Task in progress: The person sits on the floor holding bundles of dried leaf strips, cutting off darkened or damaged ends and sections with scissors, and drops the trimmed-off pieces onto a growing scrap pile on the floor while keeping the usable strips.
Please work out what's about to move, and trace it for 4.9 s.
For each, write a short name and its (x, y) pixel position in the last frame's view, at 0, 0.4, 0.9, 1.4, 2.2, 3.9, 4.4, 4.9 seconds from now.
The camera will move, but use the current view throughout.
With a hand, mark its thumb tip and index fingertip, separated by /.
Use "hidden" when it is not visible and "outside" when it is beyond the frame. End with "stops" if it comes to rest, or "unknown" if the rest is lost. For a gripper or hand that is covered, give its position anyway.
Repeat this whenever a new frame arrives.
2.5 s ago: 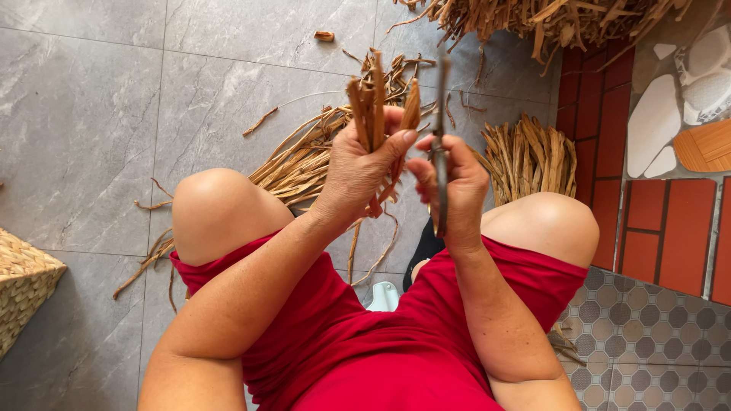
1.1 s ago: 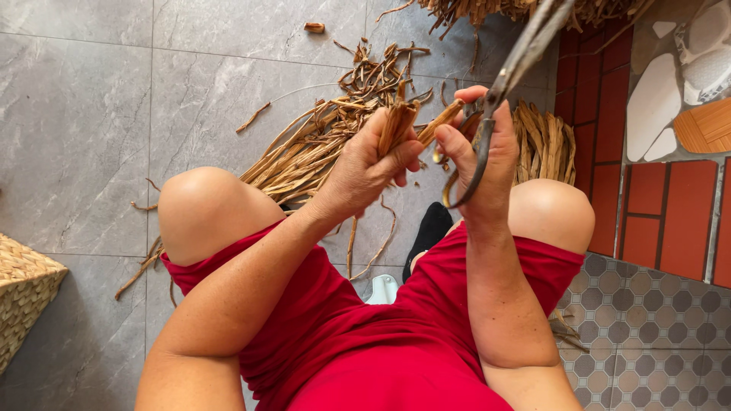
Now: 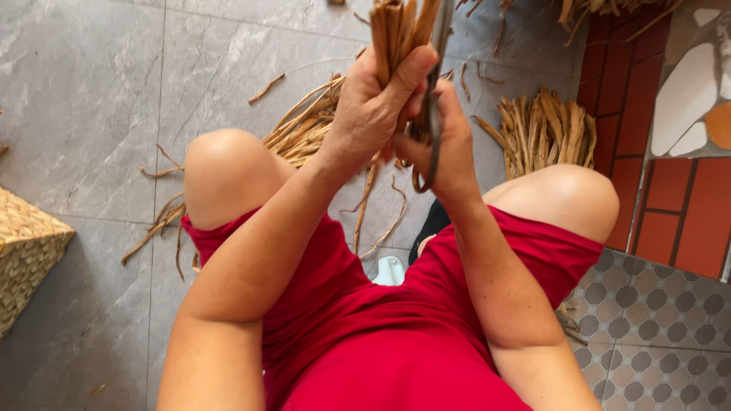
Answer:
metal scissors: (433, 86) (546, 72) (522, 52) (399, 160) (402, 134) (296, 173) (357, 122) (397, 104)
bundle of dried leaf strips: (397, 57) (451, 86) (265, 13) (171, 6) hidden hidden hidden outside
left hand: (422, 52)/(421, 76) (434, 151)/(420, 48) outside outside unknown
right hand: (388, 127)/(411, 95) (488, 41)/(508, 19) (512, 72)/(493, 50) (416, 183)/(379, 168) (411, 136)/(382, 140) (321, 160)/(283, 190) (346, 127)/(337, 132) (376, 107)/(376, 109)

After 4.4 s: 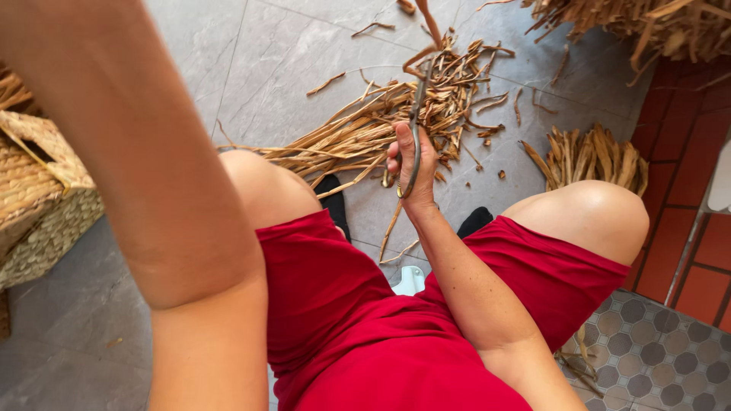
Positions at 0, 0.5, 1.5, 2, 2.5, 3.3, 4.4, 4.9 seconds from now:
metal scissors: (415, 123) (457, 112) (469, 82) (671, 55) outside (703, 311) (597, 86) (539, 30)
bundle of dried leaf strips: hidden outside (433, 43) outside outside hidden hidden hidden
bundle of dried leaf strips: hidden hidden hidden hidden hidden hidden (302, 39) (473, 49)
right hand: (405, 126)/(393, 130) (437, 111)/(435, 113) (449, 107)/(474, 77) (649, 86)/(698, 53) (696, 345)/outside (660, 287)/(681, 277) (566, 105)/(570, 82) (484, 56)/(527, 18)

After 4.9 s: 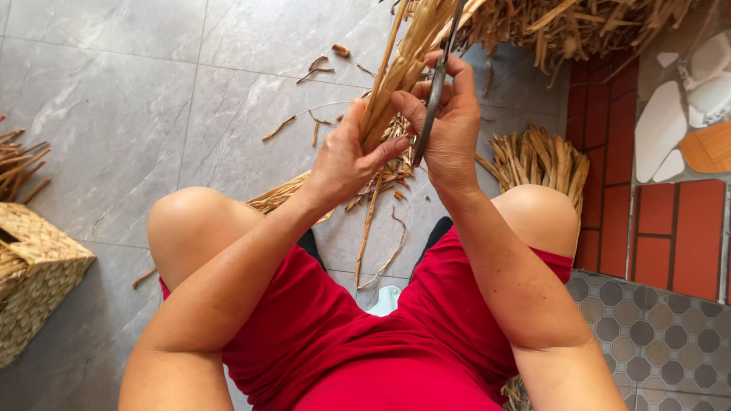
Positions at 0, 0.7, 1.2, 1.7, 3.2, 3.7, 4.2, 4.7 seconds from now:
metal scissors: (440, 71) (560, 68) (516, 64) (499, 60) (490, 75) (430, 122) (424, 125) (418, 129)
bundle of dried leaf strips: (391, 91) (449, 124) (443, 128) (430, 134) (389, 133) (325, 89) (318, 82) (317, 82)
left hand: (395, 135)/(380, 114) (404, 181)/(415, 171) (409, 197)/(416, 185) (409, 162)/(402, 79) (410, 130)/(419, 128) (365, 95)/(358, 84) (357, 97)/(352, 82) (352, 98)/(349, 85)
right hand: (400, 96)/(429, 62) (526, 65)/(531, 50) (456, 91)/(529, 38) (422, 107)/(482, 46) (439, 104)/(465, 67) (412, 164)/(427, 109) (413, 168)/(420, 127) (403, 170)/(411, 137)

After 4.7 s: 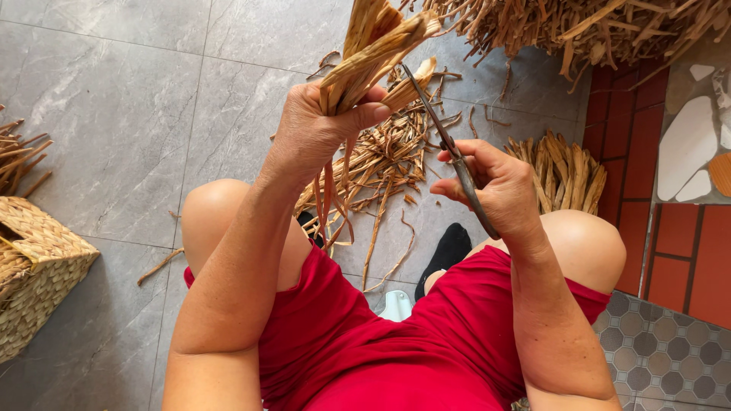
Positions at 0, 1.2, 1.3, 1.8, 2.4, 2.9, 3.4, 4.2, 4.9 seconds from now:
metal scissors: (451, 148) (434, 139) (435, 139) (462, 132) (520, 108) (522, 114) (531, 98) (455, 131) (448, 132)
bundle of dried leaf strips: (346, 97) (380, 118) (380, 118) (389, 120) (419, 138) (426, 141) (432, 143) (392, 130) (392, 131)
left hand: (384, 115)/(381, 100) (408, 113)/(412, 107) (411, 112)/(414, 107) (418, 119)/(423, 111) (435, 142)/(450, 136) (435, 148)/(451, 159) (433, 151)/(447, 136) (414, 130)/(413, 116) (415, 132)/(415, 116)
right hand: (434, 191)/(442, 155) (398, 177)/(434, 126) (400, 176)/(433, 130) (416, 155)/(444, 124) (461, 134)/(491, 108) (462, 134)/(498, 109) (474, 122)/(502, 94) (417, 161)/(456, 121) (415, 154)/(437, 133)

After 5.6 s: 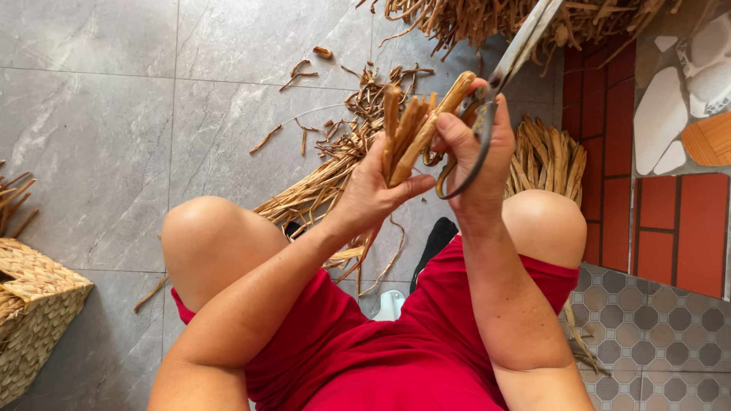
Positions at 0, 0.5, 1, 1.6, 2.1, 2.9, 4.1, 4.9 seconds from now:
metal scissors: (491, 91) (470, 101) (409, 134) (422, 131) (465, 132) (467, 99) (402, 144) (418, 115)
bundle of dried leaf strips: (402, 148) (388, 138) (358, 131) (367, 130) (391, 138) (386, 144) (356, 129) (392, 140)
left hand: (427, 177)/(413, 129) (417, 162)/(408, 143) (381, 130)/(382, 119) (388, 132)/(394, 126) (407, 153)/(398, 121) (401, 148)/(409, 141) (366, 120)/(372, 113) (404, 138)/(411, 109)
right hand: (445, 118)/(469, 84) (423, 132)/(453, 96) (378, 175)/(408, 123) (394, 160)/(411, 133) (402, 155)/(442, 123) (421, 132)/(443, 100) (378, 173)/(393, 143) (392, 147)/(411, 113)

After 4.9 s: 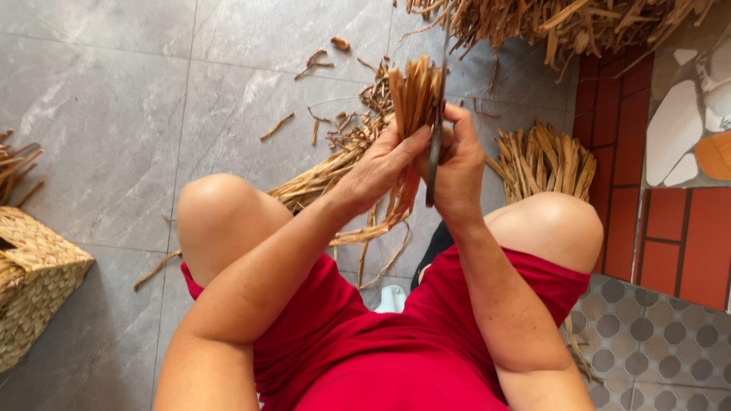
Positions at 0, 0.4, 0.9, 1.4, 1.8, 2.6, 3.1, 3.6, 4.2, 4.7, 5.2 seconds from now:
metal scissors: (440, 108) (563, 107) (547, 93) (493, 92) (395, 162) (405, 135) (417, 136) (388, 179) (390, 144) (377, 192) (377, 167)
bundle of dried leaf strips: (411, 131) (462, 138) (383, 118) (200, 39) (173, 45) (190, 54) (183, 57) (196, 55) (184, 53) (174, 51) (238, 81)
left hand: (425, 129)/(433, 101) (448, 192)/(447, 144) (381, 72)/(397, 103) (141, 5)/outside (82, 26)/(101, 6) (115, 29)/(137, 11) (113, 29)/(139, 10) (121, 31)/(148, 13) unknown
right hand: (411, 139)/(433, 105) (519, 85)/(544, 70) (576, 51)/(568, 57) (488, 115)/(470, 96) (399, 178)/(379, 165) (404, 148)/(389, 146) (426, 155)/(397, 139) (368, 204)/(386, 172) (372, 163)/(397, 142) (384, 180)/(361, 187) (401, 141)/(365, 153)

